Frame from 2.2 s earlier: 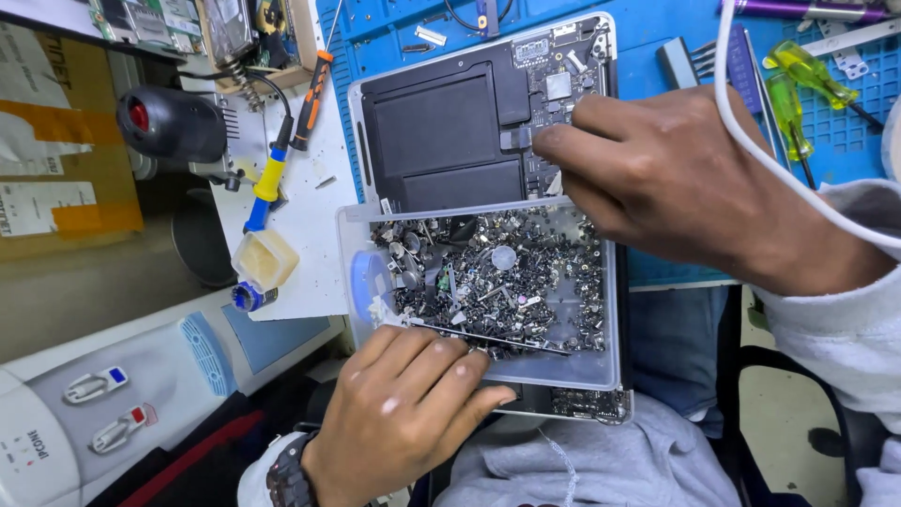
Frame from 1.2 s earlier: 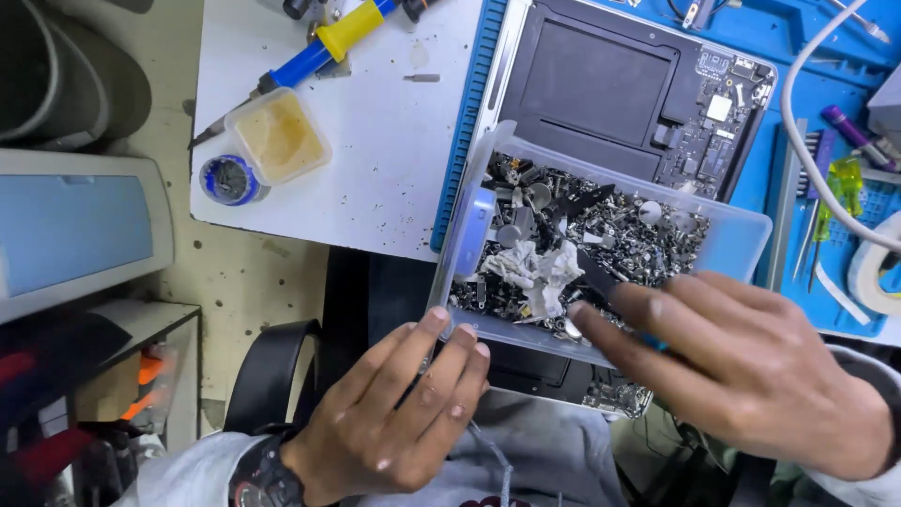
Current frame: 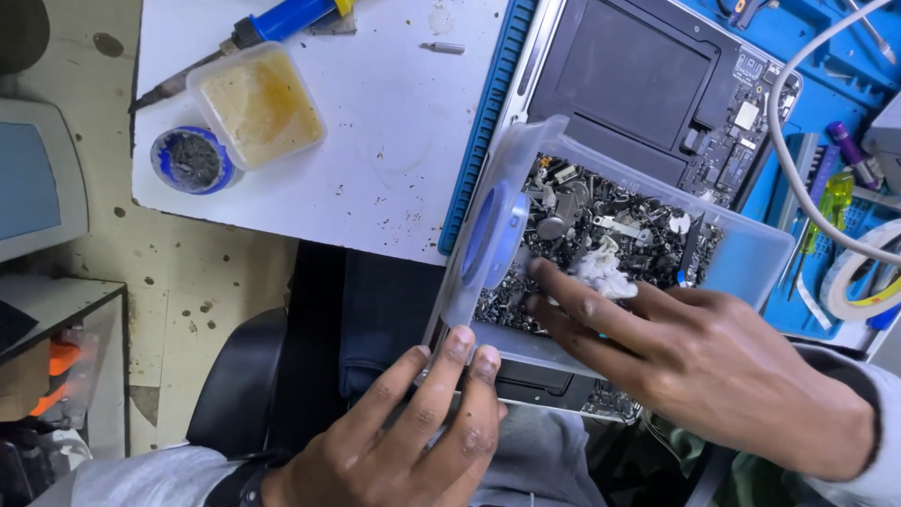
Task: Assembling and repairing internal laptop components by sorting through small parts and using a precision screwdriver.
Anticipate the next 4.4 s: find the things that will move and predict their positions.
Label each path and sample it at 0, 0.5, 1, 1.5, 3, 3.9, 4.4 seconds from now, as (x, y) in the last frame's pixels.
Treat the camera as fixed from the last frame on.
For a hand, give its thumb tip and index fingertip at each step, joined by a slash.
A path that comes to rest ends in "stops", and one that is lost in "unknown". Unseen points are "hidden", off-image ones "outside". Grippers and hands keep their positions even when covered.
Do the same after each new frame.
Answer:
clear plastic box of screws and small parts: (605, 258) (595, 260) (599, 256) (593, 252) (630, 269) (653, 287) (653, 287)
crumpled white tissue: (602, 270) (688, 266) (650, 268) (694, 283) (691, 231) (713, 243) (716, 246)
left hand: (512, 400)/(498, 367) (503, 389)/(494, 366) (498, 406)/(496, 364) (490, 412)/(489, 367) (562, 418)/(536, 377) (559, 280)/(560, 297) (591, 297)/(560, 308)
right hand: (624, 335)/(553, 321) (717, 414)/(643, 332) (602, 333)/(514, 270) (698, 378)/(652, 336) (704, 283)/(722, 233) (714, 298)/(711, 255) (714, 295)/(713, 253)

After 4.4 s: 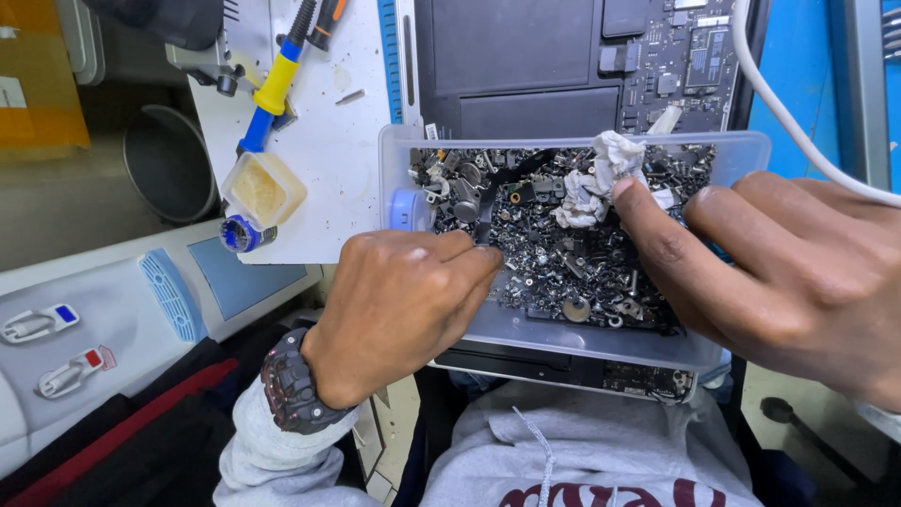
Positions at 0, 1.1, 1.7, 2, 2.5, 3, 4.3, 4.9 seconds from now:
left hand: (502, 266)/(473, 282) (516, 381)/(467, 284) (446, 238)/(451, 252) (434, 263)/(458, 258) (413, 256)/(433, 256) (433, 229)/(441, 240) (463, 217)/(481, 227) (427, 216)/(440, 232)
right hand: (649, 236)/(625, 186) (656, 255)/(619, 196) (666, 269)/(620, 206) (661, 264)/(623, 201) (655, 243)/(623, 188) (662, 241)/(629, 190) (653, 242)/(623, 193) (648, 237)/(622, 188)

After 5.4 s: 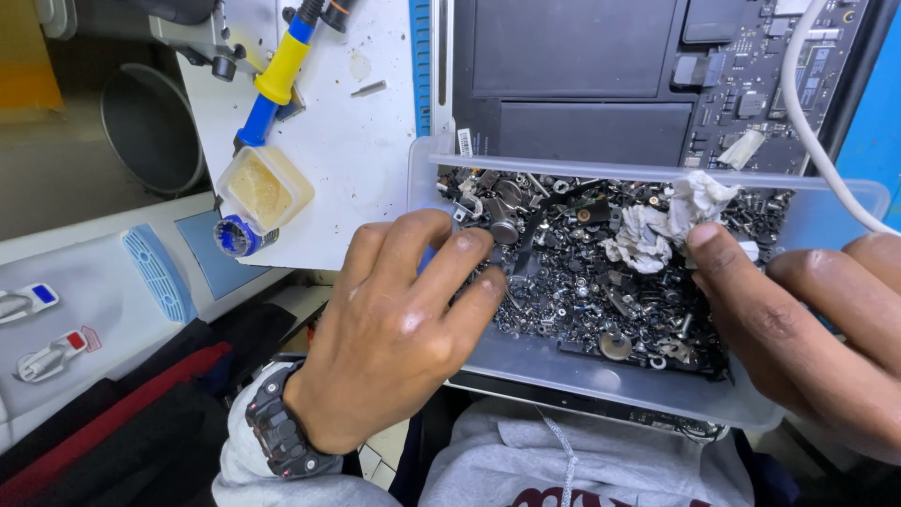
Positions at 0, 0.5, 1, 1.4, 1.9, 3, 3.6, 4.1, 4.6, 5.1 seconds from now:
clear plastic box of screws and small parts: (617, 279) (617, 279) (617, 279) (617, 279) (617, 279) (617, 279) (598, 285) (590, 304) (600, 270) (593, 276)
crumpled white tissue: (672, 221) (671, 222) (670, 220) (671, 222) (670, 222) (681, 231) (664, 268) (667, 305) (660, 217) (654, 235)
left hand: (466, 263)/(483, 281) (496, 258)/(495, 275) (486, 259)/(498, 274) (489, 256)/(499, 277) (484, 293)/(494, 312) (505, 346)/(510, 374) (518, 282)/(489, 213) (604, 448)/(567, 318) (540, 378)/(526, 328) (603, 490)/(581, 284)
right hand: (717, 288)/(688, 224) (714, 286)/(690, 227) (710, 291)/(688, 228) (712, 295)/(686, 232) (716, 294)/(681, 241) (716, 310)/(707, 254) (694, 285)/(713, 264) (696, 305)/(710, 286) (701, 284)/(693, 225) (718, 311)/(693, 238)

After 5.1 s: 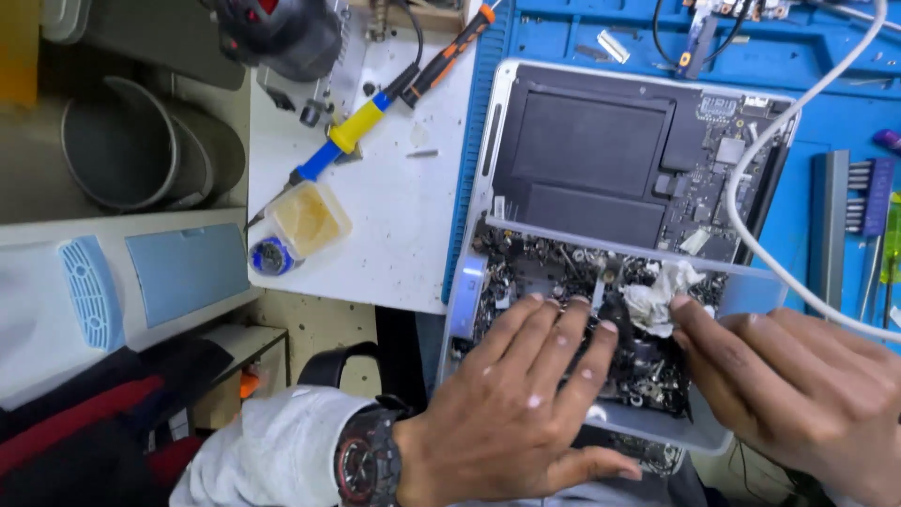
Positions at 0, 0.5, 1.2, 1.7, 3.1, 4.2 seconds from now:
clear plastic box of screws and small parts: (602, 327) (623, 345) (624, 337) (636, 340) (648, 349) (655, 345)
crumpled white tissue: (659, 297) (684, 308) stops
left hand: (645, 480)/(610, 328) (593, 389)/(575, 338) (604, 459)/(600, 385) (622, 474)/(610, 418) (605, 430)/(591, 367) (601, 412)/(579, 357)
right hand: (689, 362)/(675, 304) (758, 379)/(750, 323) (749, 407)/(733, 345) (741, 407)/(721, 356) (743, 413)/(721, 359) (747, 408)/(726, 363)

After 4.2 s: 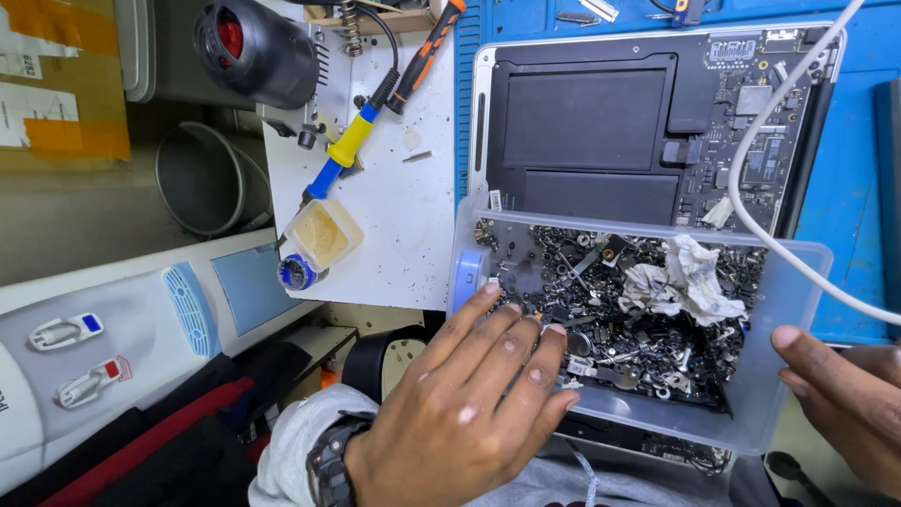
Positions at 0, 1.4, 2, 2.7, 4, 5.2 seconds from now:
left hand: (580, 398)/(563, 340) (624, 427)/(578, 337) (612, 405)/(569, 283) (526, 283)/(524, 289) (509, 254)/(529, 270) (550, 370)/(540, 341)
right hand: (814, 387)/(777, 336) (807, 394)/(771, 329) (810, 396)/(778, 330) (813, 392)/(776, 330) (794, 389)/(764, 321) (786, 380)/(761, 310)

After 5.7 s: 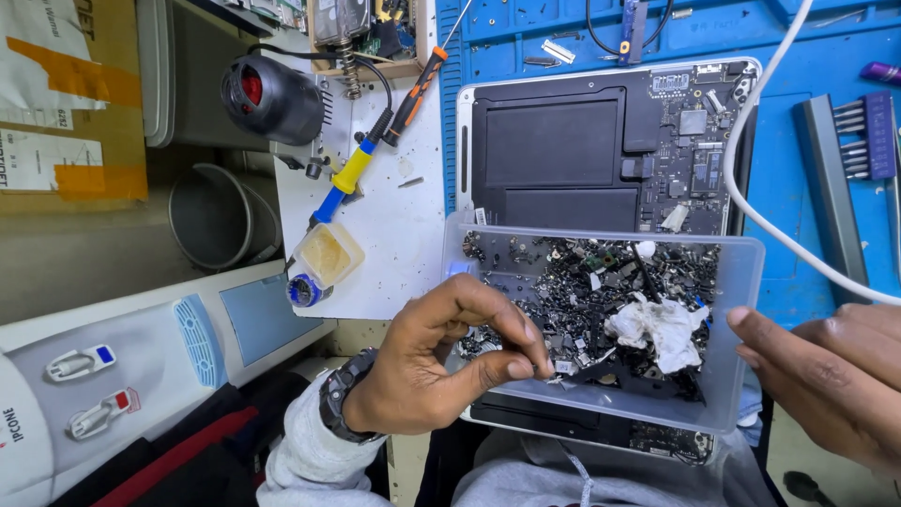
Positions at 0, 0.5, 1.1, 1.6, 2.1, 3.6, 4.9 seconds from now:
clear plastic box of screws and small parts: (598, 324) (598, 324) (598, 324) (598, 324) (598, 324) (598, 324) (590, 300)
blue-handled precision screwdriver: hidden hidden (646, 415) (661, 380) (659, 385) (643, 375) outside
left hand: (530, 361)/(519, 334) (542, 368)/(524, 328) (538, 391)/(506, 345) (541, 369)/(520, 329) (545, 367)/(525, 328) (535, 380)/(507, 345) (573, 391)/(586, 205)
right hand: (760, 374)/(723, 302) outside/(893, 382) (669, 440)/(667, 421) (691, 399)/(682, 390) (690, 401)/(670, 391) (674, 399)/(650, 380) outside

